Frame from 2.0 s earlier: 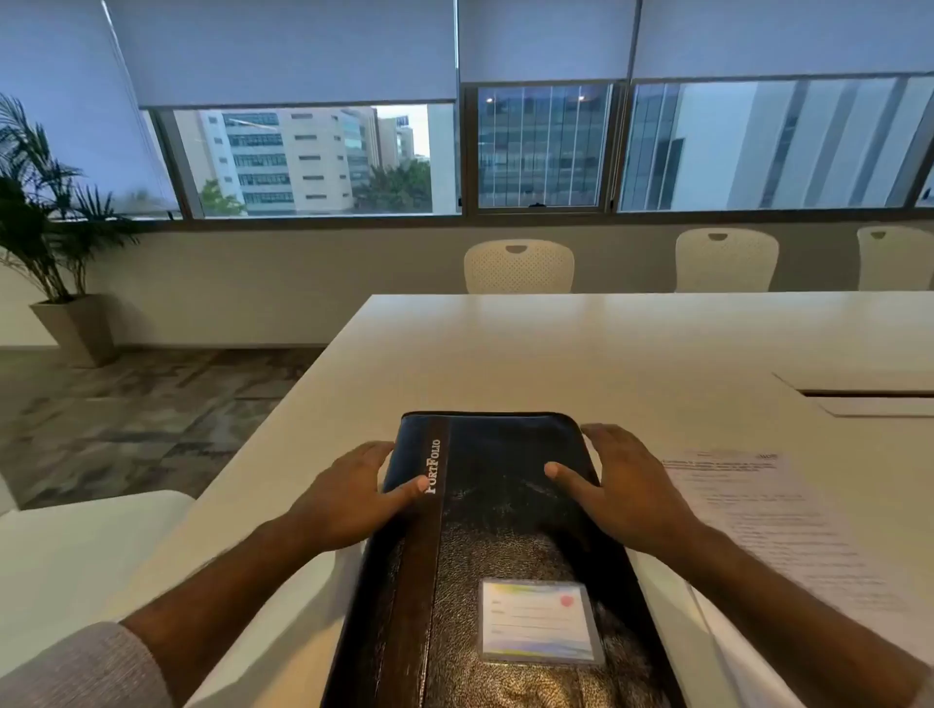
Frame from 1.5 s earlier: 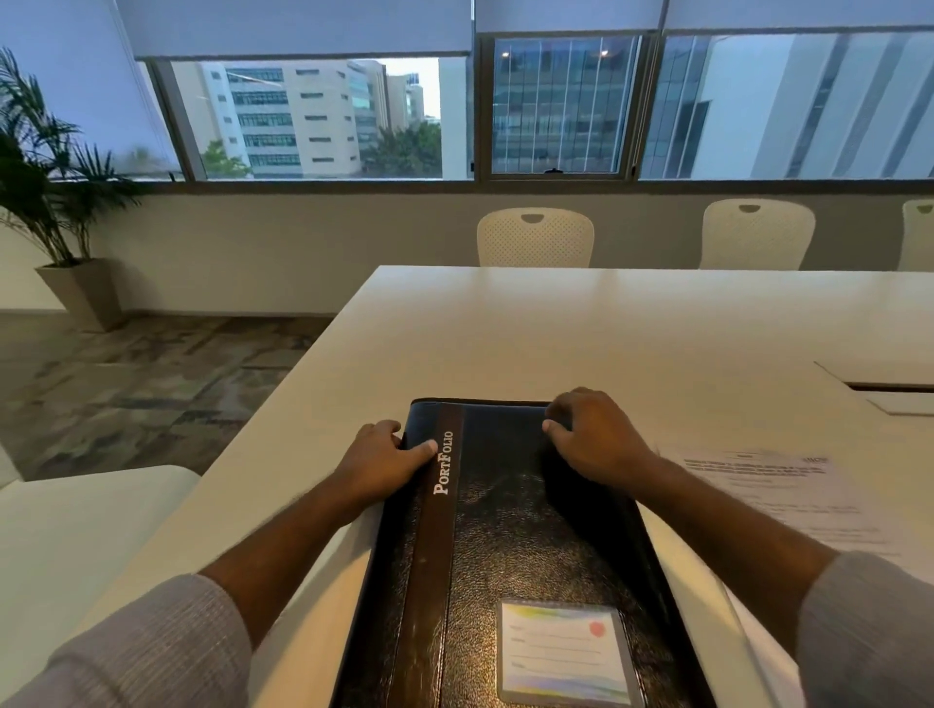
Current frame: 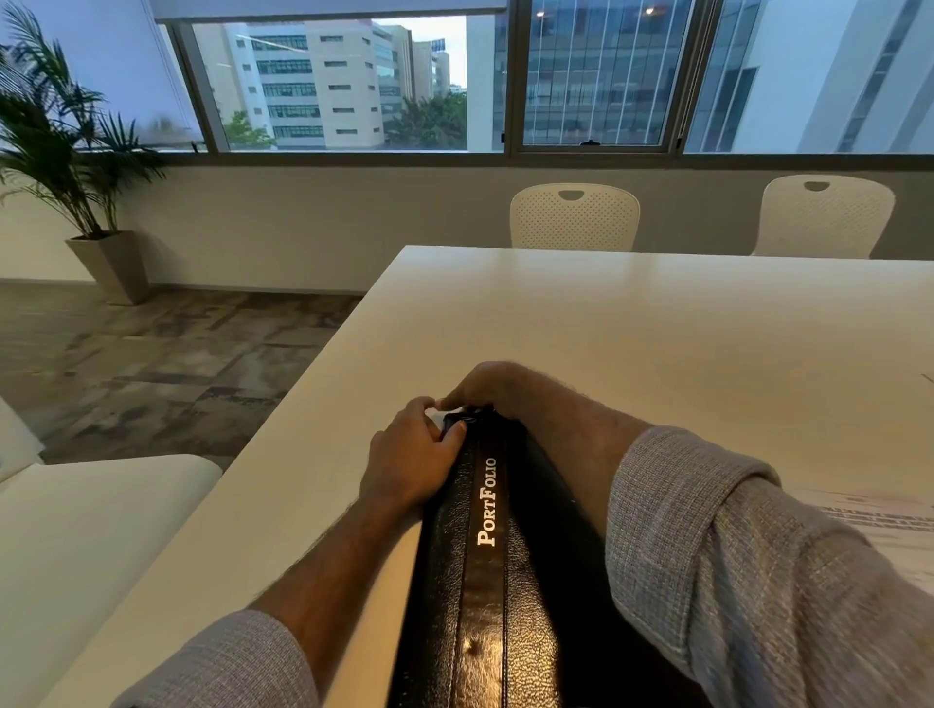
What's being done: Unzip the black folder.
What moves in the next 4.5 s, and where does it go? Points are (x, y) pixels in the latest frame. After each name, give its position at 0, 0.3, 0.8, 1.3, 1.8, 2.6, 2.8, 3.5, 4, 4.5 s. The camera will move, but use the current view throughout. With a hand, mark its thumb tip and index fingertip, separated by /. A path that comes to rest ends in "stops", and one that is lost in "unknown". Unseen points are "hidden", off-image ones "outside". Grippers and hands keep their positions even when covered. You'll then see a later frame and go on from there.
black zippered portfolio folder: (547, 577) (547, 577) (549, 575) (554, 583) (557, 584) (567, 578) (565, 579) (570, 581) stops
left hand: (464, 420)/(435, 397) (467, 421)/(421, 384) (464, 421)/(446, 403) (463, 418)/(457, 415) (458, 417)/(454, 420) (461, 419)/(454, 420) (468, 419)/(460, 404) (562, 450)/(548, 409) stops
right hand: (438, 409)/(462, 417) (444, 420)/(457, 419) (461, 408)/(472, 407) (469, 412)/(474, 413) (484, 409)/(488, 411) (551, 418)/(558, 417) (557, 419)/(567, 418) (612, 417)/(618, 419) (648, 426)/(660, 432) (675, 440)/(675, 440)

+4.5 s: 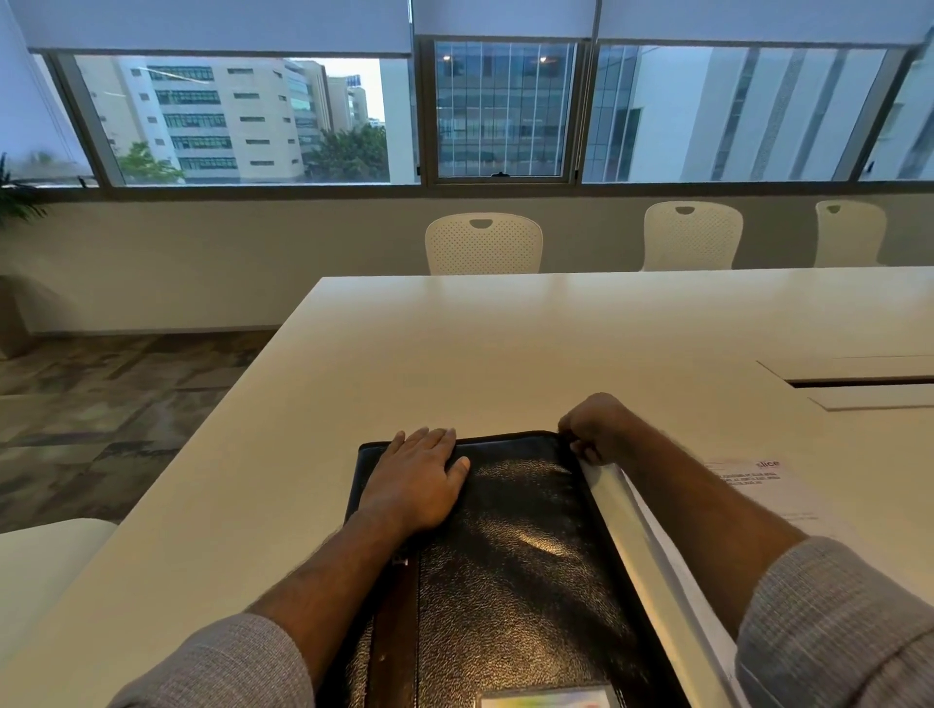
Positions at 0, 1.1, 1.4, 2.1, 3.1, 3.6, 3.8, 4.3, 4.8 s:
black zippered portfolio folder: (486, 572) (489, 575) (490, 578) (488, 581) (492, 624) (490, 638) (489, 646) (489, 641) (498, 676)
left hand: (465, 454)/(453, 422) (489, 477)/(492, 435) (489, 476)/(491, 436) (494, 475)/(492, 435) (532, 602)/(493, 502) (533, 606)/(493, 504) (533, 604)/(492, 505) (531, 589)/(488, 492) outside/(501, 603)
right hand: (566, 436)/(565, 435) (586, 452)/(578, 451) (593, 467)/(582, 466) (612, 518)/(600, 514) (628, 561)/(621, 559) (662, 630)/(646, 619) (679, 674)/(662, 660) outside outside

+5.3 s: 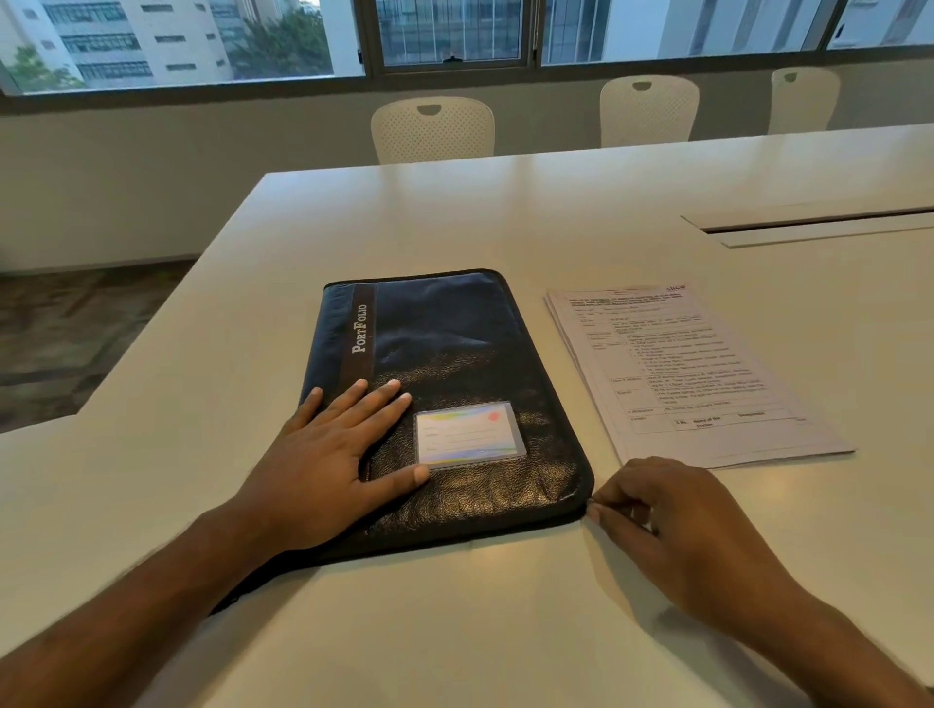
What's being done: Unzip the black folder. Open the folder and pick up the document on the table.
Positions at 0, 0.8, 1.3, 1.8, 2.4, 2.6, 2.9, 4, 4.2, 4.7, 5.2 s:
black zippered portfolio folder: (430, 401) (429, 398) (419, 403) (421, 400) (423, 400) (421, 401) (419, 401) (419, 400) (429, 399) (414, 389) (337, 408)
left hand: (421, 465)/(411, 382) (356, 394)/(367, 370) (358, 474)/(361, 391) (371, 465)/(369, 390) (355, 482)/(363, 400) (351, 472)/(364, 399) (350, 464)/(366, 400) (527, 514)/(516, 436) (571, 513)/(535, 412) (517, 415)/(516, 354) (188, 232)/(253, 223)
right hand: (588, 512)/(591, 523) (437, 542)/(444, 551) (353, 555)/(366, 565) (311, 568)/(319, 581) (326, 581)/(336, 592) (321, 583)/(326, 599) (245, 609)/(256, 625) (583, 405)/(568, 410) (602, 421)/(586, 403) (556, 394)/(535, 386) (417, 482)/(425, 405)

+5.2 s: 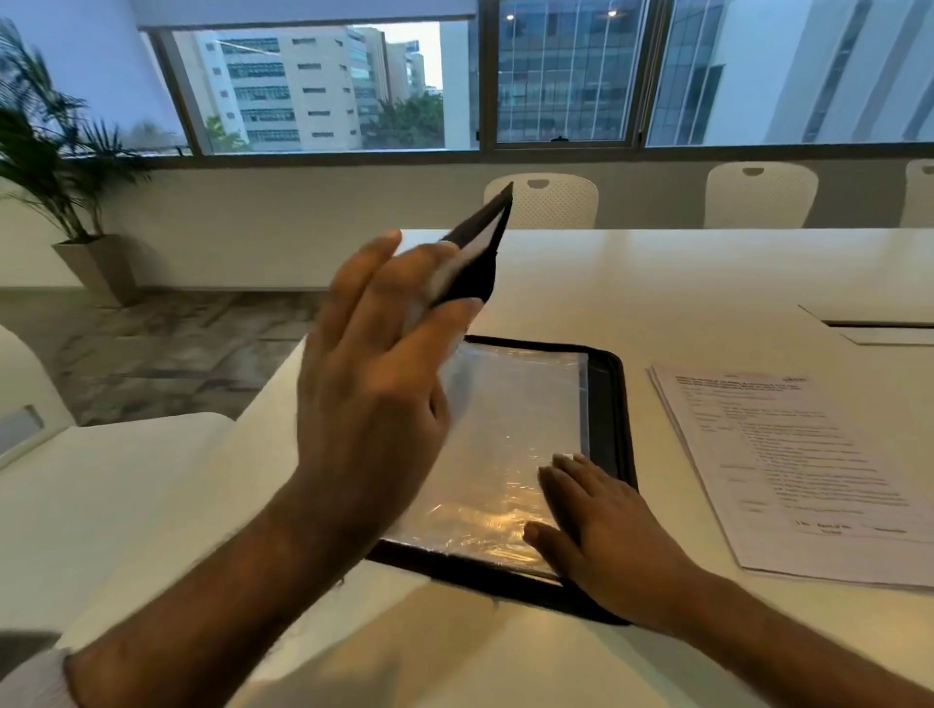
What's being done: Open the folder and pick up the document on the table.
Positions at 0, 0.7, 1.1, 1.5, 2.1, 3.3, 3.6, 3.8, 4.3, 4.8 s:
black zippered portfolio folder: (474, 445) (425, 437) (426, 439) (413, 451) (411, 441) stops
printed white paper document: (788, 460) (788, 460) (788, 460) (788, 460) (788, 460) (791, 469) (779, 466) (784, 469) (739, 406) (654, 345)
left hand: (446, 301)/(462, 292) (239, 352)/(202, 303) (324, 453)/(286, 421) (369, 481)/(335, 443) (523, 456)/(501, 410) (752, 433)/(720, 416) (729, 443)/(714, 427) (706, 434)/(708, 432) (667, 388)/(664, 364) (595, 313)/(614, 300)
right hand: (529, 527)/(536, 456) (585, 502)/(569, 459) (575, 489)/(585, 489) (587, 497)/(580, 466) (705, 437)/(697, 425) (809, 444)/(862, 463) (795, 449)/(859, 462) (815, 451)/(851, 455) (799, 397)/(799, 369) (699, 328)/(711, 282)

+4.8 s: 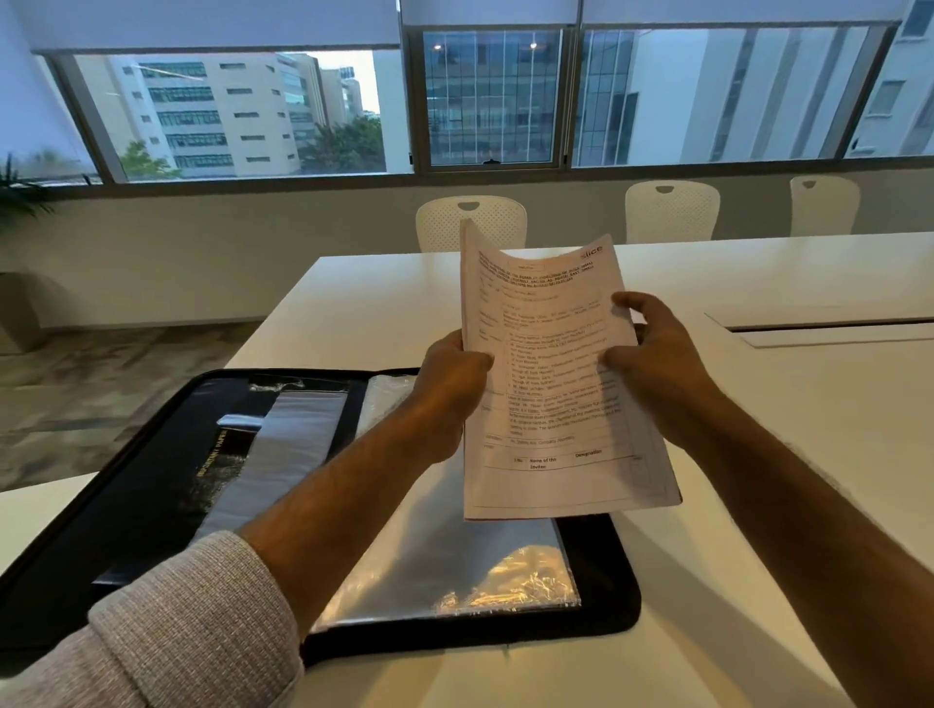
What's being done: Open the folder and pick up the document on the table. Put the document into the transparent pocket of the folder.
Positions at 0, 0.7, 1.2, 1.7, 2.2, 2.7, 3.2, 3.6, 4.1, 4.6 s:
printed white paper document: (555, 372) (460, 325) (446, 314) (455, 325) (488, 322) (494, 323) (488, 285) (453, 292) (463, 273) (480, 259)
left hand: (497, 343)/(513, 330) (411, 302)/(424, 299) (397, 238)/(447, 257) (419, 256)/(452, 270) (422, 368)/(416, 360) (424, 394)/(413, 376) (429, 386)/(433, 372) (438, 290)/(436, 288) (415, 352)/(416, 346) (420, 379)/(421, 372)
right hand: (598, 352)/(605, 306) (502, 315)/(495, 302) (443, 276)/(456, 251) (434, 266)/(443, 302) (481, 290)/(492, 292) (484, 289)/(501, 286) (487, 261)/(507, 261) (445, 263)/(463, 258) (458, 254)/(472, 250) (483, 250)/(493, 250)

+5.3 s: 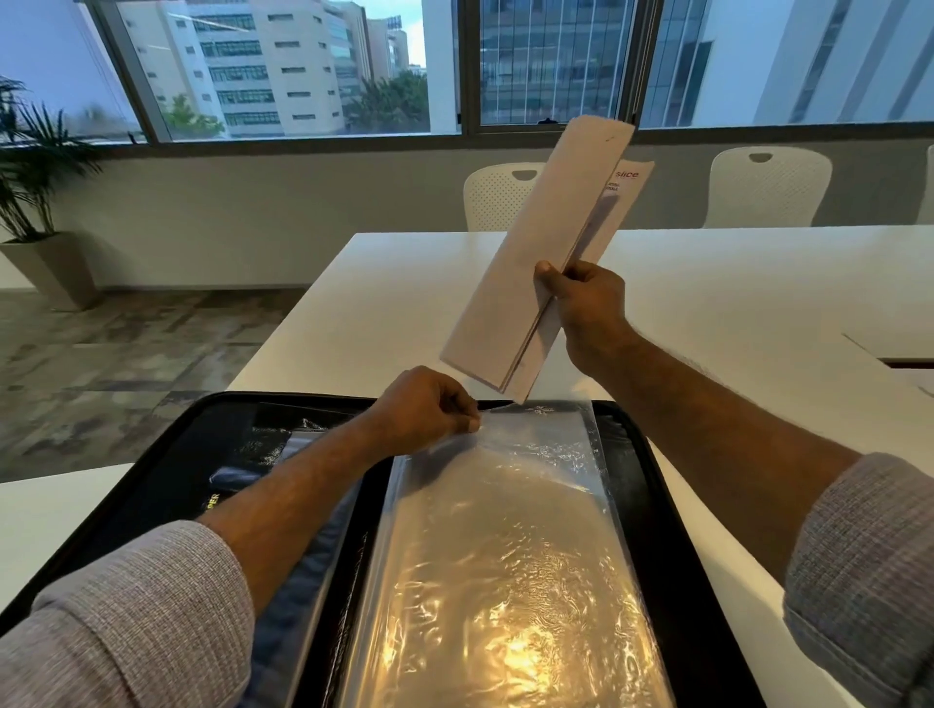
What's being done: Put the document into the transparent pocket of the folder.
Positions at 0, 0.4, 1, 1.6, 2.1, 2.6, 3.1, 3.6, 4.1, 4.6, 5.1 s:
printed white paper document: (547, 263) (541, 272) (580, 269) (562, 253) (533, 280) (504, 349) (505, 375) (501, 394) (510, 401) (515, 404) (513, 411)
left hand: (475, 426)/(476, 417) (470, 413)/(474, 406) (471, 411)/(472, 403) (481, 434)/(479, 422) (475, 420)/(472, 406) (474, 383)/(453, 341) (439, 363)/(444, 369) (438, 404)/(426, 383) (464, 442)/(466, 417) (524, 455)/(513, 444) (540, 424)/(536, 427)
right hand: (542, 262)/(542, 258) (536, 274)/(534, 273) (568, 264)/(573, 261) (544, 259)/(548, 255) (526, 286)/(529, 279) (510, 337)/(506, 324) (551, 375)/(533, 361) (560, 396)/(551, 380) (557, 404)/(553, 381) (554, 408)/(567, 372) (557, 392)/(554, 396)

